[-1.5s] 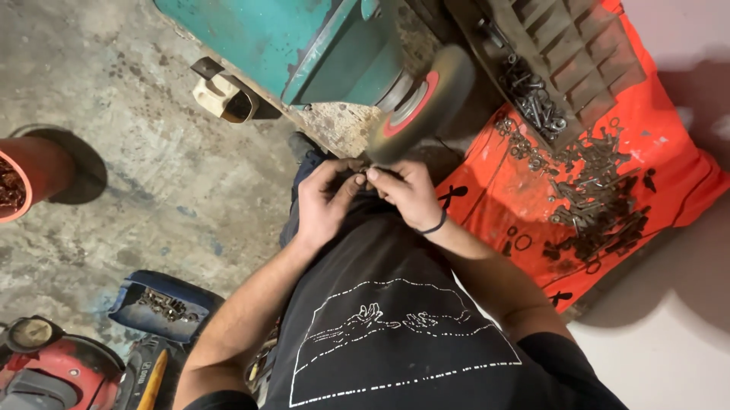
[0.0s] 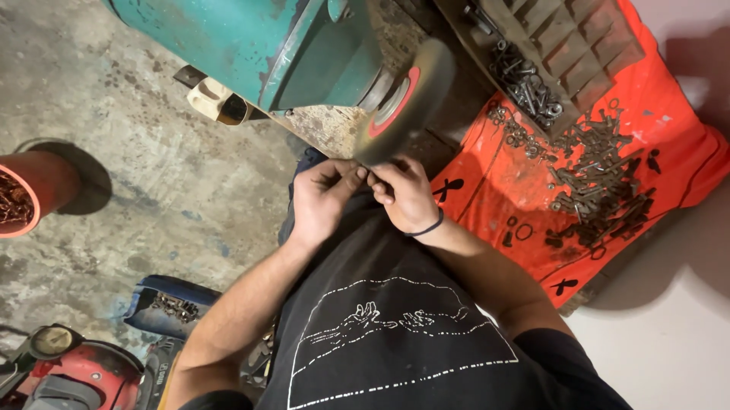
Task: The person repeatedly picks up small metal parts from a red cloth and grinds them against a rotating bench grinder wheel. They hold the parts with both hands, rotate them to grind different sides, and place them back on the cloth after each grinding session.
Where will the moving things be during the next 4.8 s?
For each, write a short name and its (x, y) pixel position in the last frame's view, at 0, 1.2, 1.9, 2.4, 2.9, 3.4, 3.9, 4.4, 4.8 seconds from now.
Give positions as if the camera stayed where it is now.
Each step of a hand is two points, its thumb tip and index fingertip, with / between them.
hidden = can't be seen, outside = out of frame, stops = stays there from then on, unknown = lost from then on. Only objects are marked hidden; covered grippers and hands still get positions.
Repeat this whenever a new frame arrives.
small steel nut: (364, 166) (361, 165) (363, 163) (366, 161) (365, 163) (364, 160) (359, 160) (402, 195) hidden
dark metal bolt: (368, 169) (368, 166) (367, 165) (371, 164) (369, 165) (369, 163) (363, 161) (406, 197) (487, 222)
left hand: (359, 173)/(365, 177) (352, 170)/(355, 167) (356, 168)/(358, 162) (360, 163)/(361, 162) (356, 163)/(356, 163) (358, 161)/(357, 162) (352, 166)/(353, 166) (395, 199)/(398, 188) (511, 118)/(525, 106)
right hand: (378, 167)/(375, 166) (369, 171)/(366, 167) (372, 165)/(372, 163) (377, 161)/(372, 155) (376, 163)/(375, 157) (377, 161)/(373, 156) (370, 162)/(370, 159) (412, 206)/(416, 200) (479, 225)/(481, 216)

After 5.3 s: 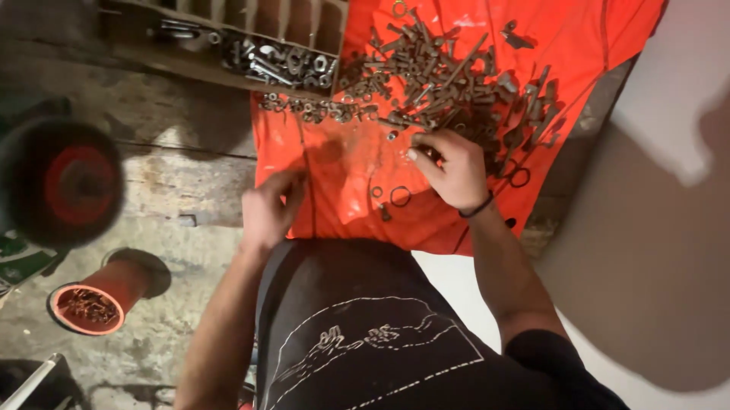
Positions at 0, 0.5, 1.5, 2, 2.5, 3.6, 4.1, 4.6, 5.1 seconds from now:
dark metal bolt: (427, 150) (414, 140) (268, 212) (266, 201) (259, 200) (251, 208) (260, 213) (253, 211) (254, 209)
left hand: (301, 184)/(302, 173) (318, 200)/(319, 185) (250, 224)/(260, 218) (244, 216)/(254, 214) (239, 212)/(246, 206) (235, 217)/(242, 207) (241, 220)/(250, 219) (233, 220)/(240, 216) (235, 218)/(242, 217)
right hand: (414, 152)/(415, 139) (394, 144)/(393, 141) (281, 212)/(283, 204) (287, 189)/(291, 198) (274, 191)/(277, 197) (269, 194)/(270, 209) (270, 204)/(274, 206) (274, 196)/(271, 207) (276, 195)/(276, 208)

